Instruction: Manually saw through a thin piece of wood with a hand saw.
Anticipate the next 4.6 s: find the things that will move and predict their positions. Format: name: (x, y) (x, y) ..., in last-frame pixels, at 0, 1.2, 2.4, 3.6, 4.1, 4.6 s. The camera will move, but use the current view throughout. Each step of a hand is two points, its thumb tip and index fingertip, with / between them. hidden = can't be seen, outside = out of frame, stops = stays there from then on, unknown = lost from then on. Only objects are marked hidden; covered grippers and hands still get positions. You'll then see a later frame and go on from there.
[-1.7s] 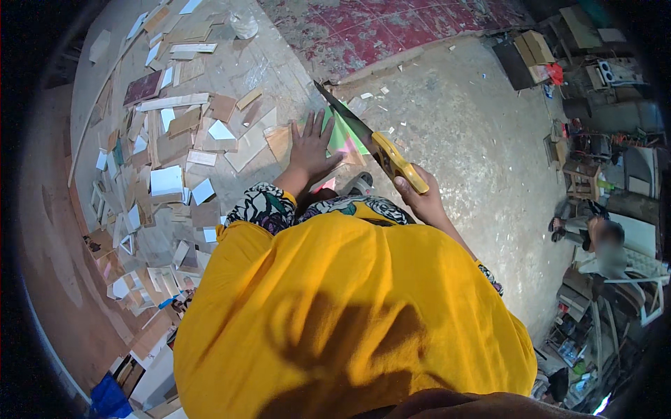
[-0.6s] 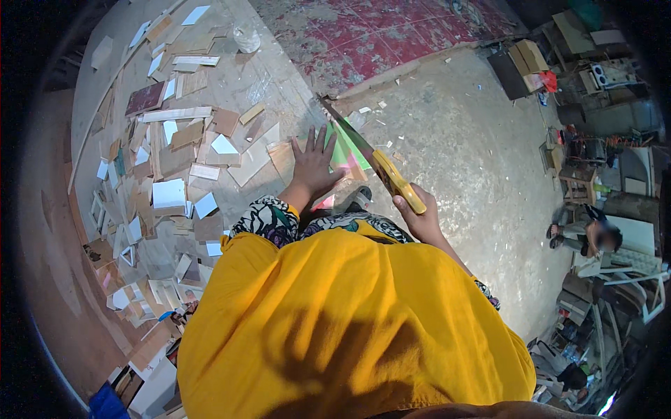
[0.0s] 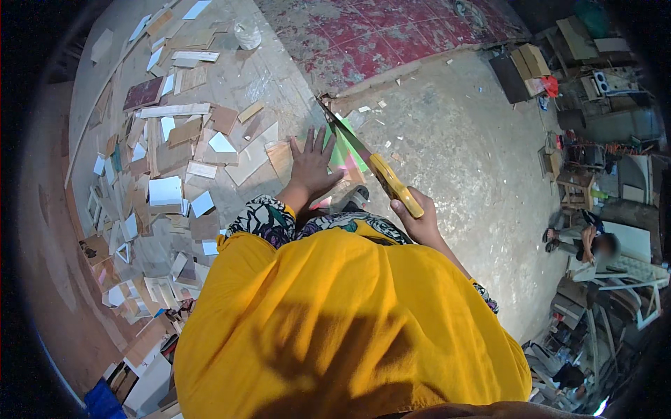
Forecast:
hand saw with yellow handle: (372, 160) (362, 152) (370, 146) (369, 141) (365, 140) (350, 130)
right hand: (391, 203)/(396, 201) (379, 194)/(384, 193) (385, 176)/(385, 172) (389, 170)/(389, 170) (385, 174)/(387, 172) (365, 162)/(367, 160)

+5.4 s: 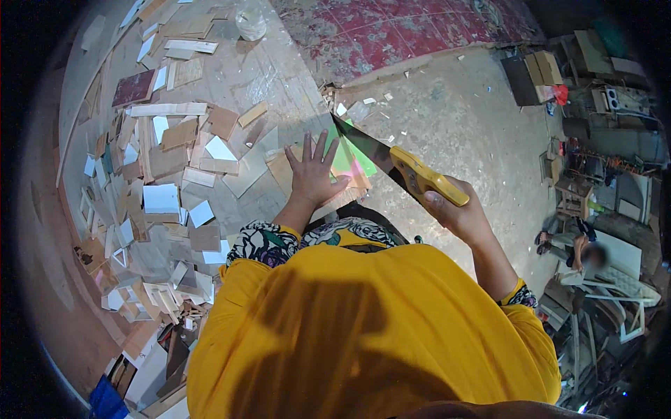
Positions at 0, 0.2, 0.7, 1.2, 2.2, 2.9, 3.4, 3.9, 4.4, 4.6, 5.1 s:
hand saw with yellow handle: (393, 160) (393, 162) (392, 165) (379, 165) (379, 168) (374, 171) (372, 160) (386, 182) (388, 189) (389, 188) (381, 185)
left hand: (346, 179)/(336, 140) (344, 178)/(342, 144) (343, 176)/(345, 145) (343, 175)/(335, 138) (318, 155)/(306, 127) (342, 155)/(328, 126) (342, 155)/(328, 127) (349, 167)/(336, 137) (349, 169)/(337, 140) unknown
right hand: (423, 197)/(425, 198) (425, 197)/(425, 198) (418, 200)/(420, 202) (398, 209)/(402, 205) (393, 213)/(399, 207) (382, 224)/(390, 216) (390, 203)/(396, 200) (404, 226)/(407, 220) (404, 230)/(408, 227) (406, 230)/(407, 226) (401, 226)/(402, 219)

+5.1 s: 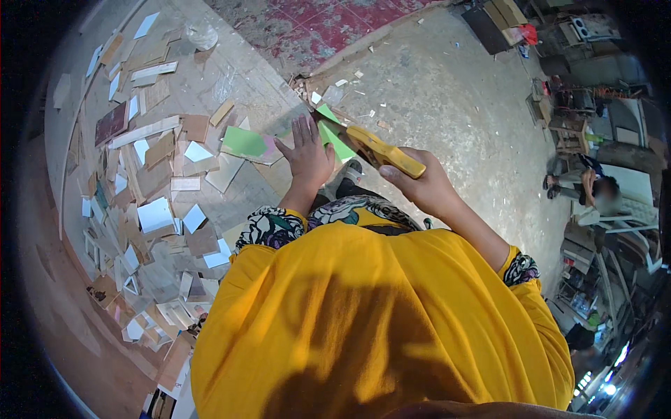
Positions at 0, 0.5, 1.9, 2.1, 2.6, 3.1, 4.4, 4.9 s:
hand saw with yellow handle: (353, 136) (362, 145) (359, 144) (343, 138) (355, 141) (345, 133) (363, 139) (341, 128)
right hand: (384, 172)/(386, 167) (390, 187)/(394, 180) (388, 186)/(394, 181) (370, 173)/(379, 168) (379, 178)/(385, 175) (372, 169)/(376, 165) (387, 173)/(391, 168) (359, 159)/(365, 157)

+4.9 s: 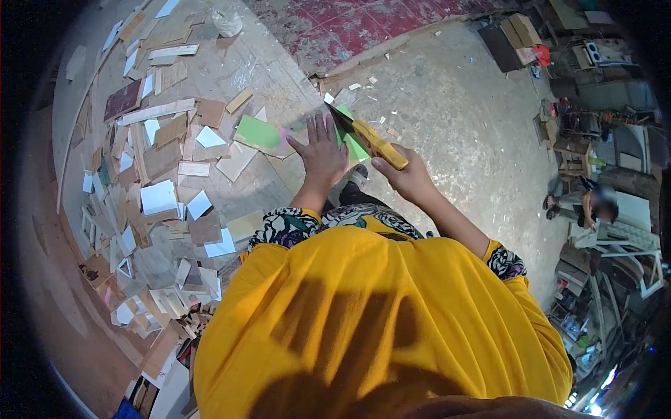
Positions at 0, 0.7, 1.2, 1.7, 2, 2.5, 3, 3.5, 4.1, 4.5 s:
hand saw with yellow handle: (358, 130) (367, 140) (392, 163) (377, 145) (359, 135) (367, 143) (364, 147) (355, 162) (385, 162) (375, 142)
right hand: (374, 162)/(379, 160) (388, 187)/(390, 180) (420, 207)/(424, 204) (399, 177)/(402, 173) (374, 163)/(378, 160) (384, 177)/(387, 171) (379, 186)/(384, 181) (364, 207)/(373, 201) (399, 199)/(400, 192) (396, 175)/(395, 167)

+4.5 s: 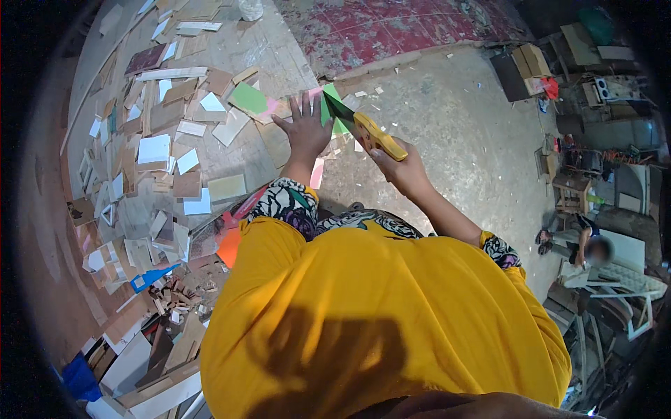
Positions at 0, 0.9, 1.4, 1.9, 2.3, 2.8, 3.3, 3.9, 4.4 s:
hand saw with yellow handle: (358, 123) (360, 127) (347, 115) (344, 117) (355, 129) (369, 149) (356, 125) (343, 115) (349, 117)
right hand: (373, 155)/(375, 150) (376, 150)/(376, 151) (357, 133)/(359, 136) (352, 141)/(357, 143) (362, 166)/(365, 160) (382, 185)/(384, 182) (370, 148)/(372, 150) (353, 132)/(359, 136) (359, 137)/(362, 139)

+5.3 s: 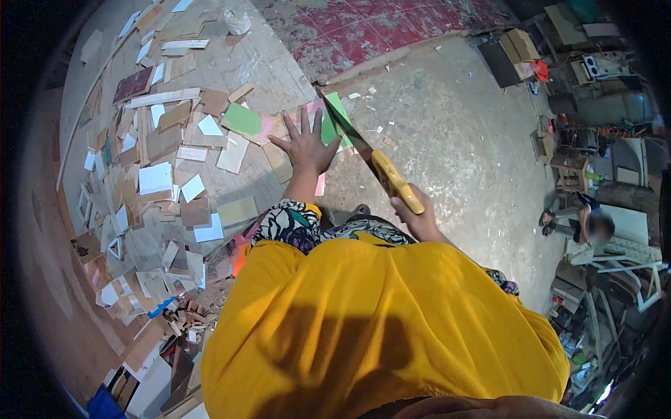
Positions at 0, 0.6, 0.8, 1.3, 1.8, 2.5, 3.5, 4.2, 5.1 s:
hand saw with yellow handle: (372, 157) (368, 141) (365, 139) (356, 131) (353, 130) (413, 213) (275, 74) (216, 104) (216, 104)
right hand: (392, 201)/(394, 196) (384, 162)/(386, 165) (382, 160)/(383, 162) (371, 158)/(374, 155) (362, 148)/(366, 149) (418, 217)/(416, 217) (330, 104)/(327, 98) (284, 100)/(280, 87) (330, 118)/(332, 122)

